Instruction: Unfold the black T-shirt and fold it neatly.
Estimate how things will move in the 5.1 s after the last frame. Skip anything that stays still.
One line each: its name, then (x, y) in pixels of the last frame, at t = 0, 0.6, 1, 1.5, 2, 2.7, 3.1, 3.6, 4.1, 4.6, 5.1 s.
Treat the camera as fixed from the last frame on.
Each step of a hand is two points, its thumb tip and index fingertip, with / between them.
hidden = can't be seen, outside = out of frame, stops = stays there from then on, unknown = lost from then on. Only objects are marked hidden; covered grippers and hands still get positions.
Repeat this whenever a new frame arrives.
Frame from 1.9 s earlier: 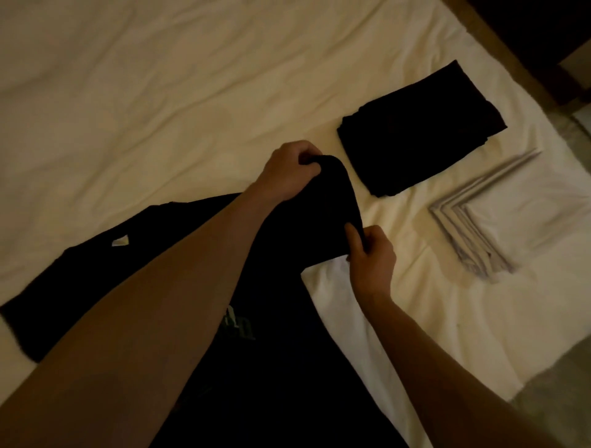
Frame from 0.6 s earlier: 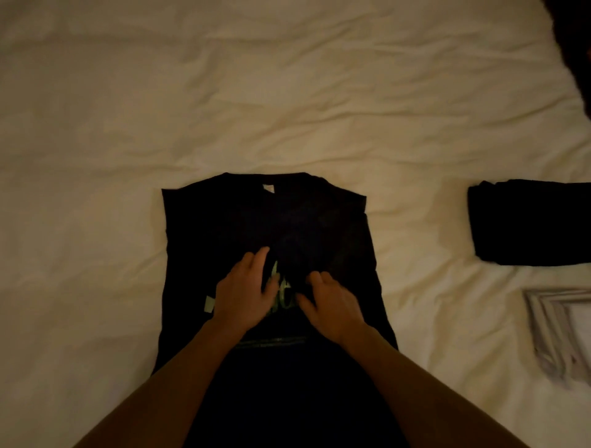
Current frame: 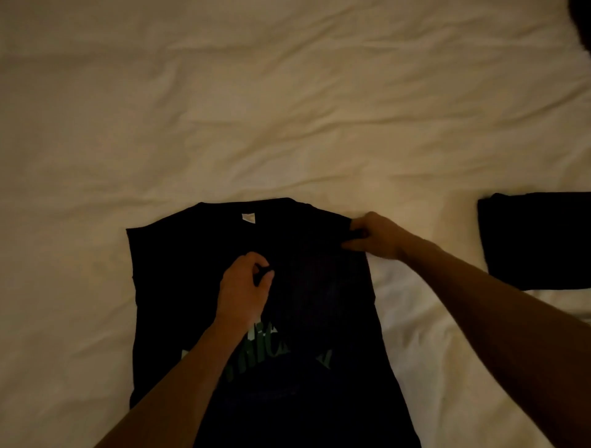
black T-shirt with green lettering: (272, 360) (259, 362) (258, 368) (251, 368) (253, 348) (253, 375) (253, 446) outside outside (262, 447) (265, 432)
left hand: (270, 270)/(266, 266) (231, 251)/(226, 239) (232, 309)/(220, 308) (222, 320)/(199, 328) (175, 212)/(171, 209) (145, 223)/(152, 219) (142, 321)/(149, 317) (167, 434)/(173, 422) (157, 312)/(151, 325) (136, 322)/(141, 327) (140, 288)/(134, 283)
right hand: (344, 244)/(349, 240) (292, 269)/(308, 256) (279, 305)/(291, 297) (288, 254)/(300, 245) (313, 215)/(326, 210) (332, 209)/(337, 215) (355, 282)/(355, 277) (361, 391)/(358, 379) (364, 297)/(368, 301) (368, 303)/(366, 311) (367, 272)/(372, 269)

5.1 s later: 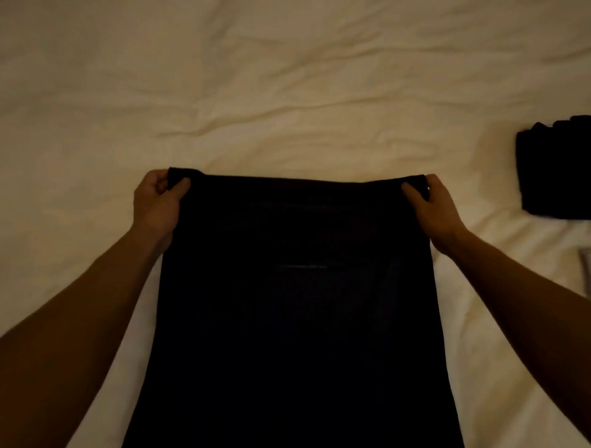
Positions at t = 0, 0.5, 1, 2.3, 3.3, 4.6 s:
black T-shirt with green lettering: (297, 319) (296, 296) (304, 297) (299, 341) (297, 359) (301, 368)
left hand: (189, 179)/(183, 173) (282, 208)/(254, 181) (221, 196)/(190, 181) (163, 222)/(163, 211) (188, 249)/(190, 247) (311, 296)/(302, 260)
right hand: (405, 183)/(409, 184) (302, 208)/(316, 182) (389, 197)/(416, 180) (447, 233)/(451, 225) (411, 271)/(415, 264) (316, 300)/(322, 272)

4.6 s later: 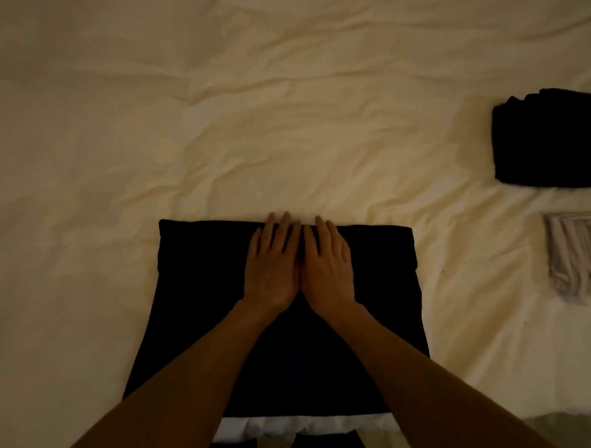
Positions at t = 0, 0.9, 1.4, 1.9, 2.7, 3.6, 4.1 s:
black T-shirt with green lettering: (291, 319) (289, 276) (288, 266) (288, 270) (290, 272) (295, 282) (293, 316)
left hand: (300, 256)/(292, 223) (180, 191)/(171, 185) (193, 268)/(179, 268) (158, 328)/(158, 335) (202, 201)/(173, 188) (185, 229)/(175, 222) (201, 367)/(192, 335)
right hand: (304, 259)/(310, 235) (402, 204)/(414, 200) (389, 273)/(398, 278) (414, 330)/(418, 336) (382, 210)/(405, 181) (417, 238)/(419, 236) (398, 367)/(397, 330)

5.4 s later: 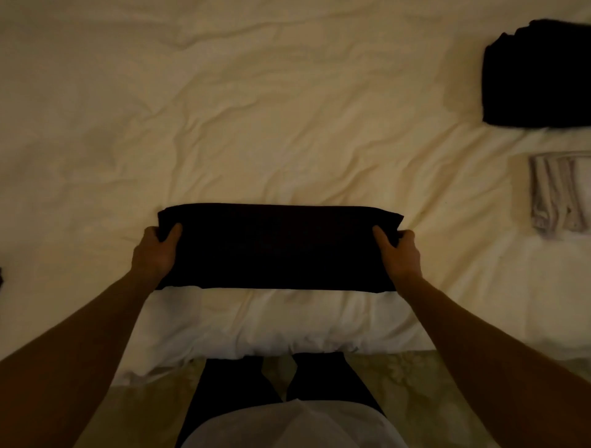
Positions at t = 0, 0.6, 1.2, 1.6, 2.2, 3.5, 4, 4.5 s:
black T-shirt with green lettering: (280, 248) (275, 246) (281, 246) (242, 245) (212, 244) (234, 229) (404, 177) outside
left hand: (180, 223)/(166, 229) (244, 224)/(226, 199) (287, 244)/(288, 222) (249, 228)/(253, 222) (187, 227)/(183, 218) (189, 204)/(199, 200) (352, 152)/(326, 118) outside
right hand: (377, 227)/(389, 237) (385, 233)/(387, 235) (383, 222)/(382, 217) (253, 216)/(272, 214) (198, 254)/(185, 249) (293, 214)/(300, 216) (503, 156)/(497, 161) outside

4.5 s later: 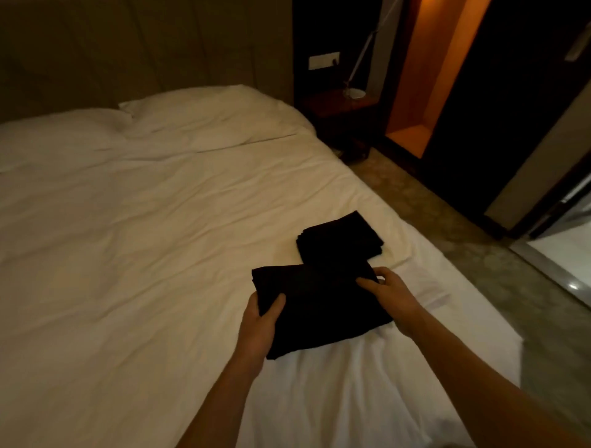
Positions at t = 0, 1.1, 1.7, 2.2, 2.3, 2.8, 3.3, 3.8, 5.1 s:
black T-shirt with green lettering: (321, 306) (358, 216) (347, 232) (344, 242) (342, 240) (343, 244) (342, 234) (345, 242) (345, 242)
left hand: (286, 292)/(275, 284) (335, 204)/(319, 191) (327, 225)/(317, 215) (327, 243)/(307, 230) (329, 237)/(302, 227) (335, 231)/(308, 247) (329, 223)/(302, 226) (337, 235)/(318, 227) (156, 375)/(165, 370)
right hand: (358, 280)/(362, 276) (384, 200)/(384, 196) (372, 216)/(372, 211) (369, 227)/(371, 227) (369, 225)/(370, 225) (364, 226)/(372, 233) (362, 216)/(367, 206) (360, 225)/(361, 217) (213, 349)/(198, 344)

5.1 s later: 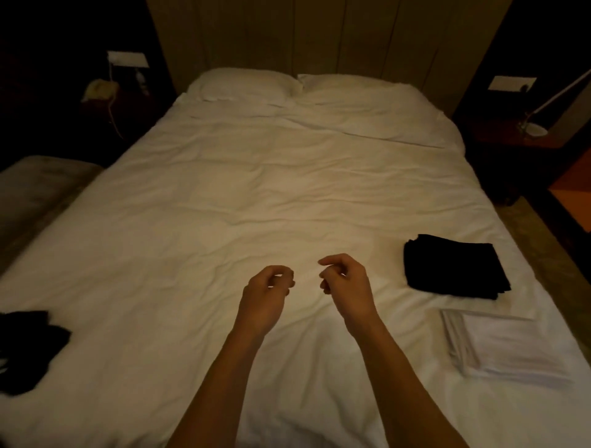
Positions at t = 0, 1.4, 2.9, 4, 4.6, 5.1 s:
black T-shirt with tulip print: (25, 349) outside outside outside (155, 89) (77, 84)
left hand: (288, 269)/(292, 270) outside (34, 255)/(41, 247) (100, 9)/outside (171, 35)/(182, 38) outside
right hand: (328, 275)/(319, 265) outside (3, 193)/(8, 191) (160, 19)/(138, 3) outside outside

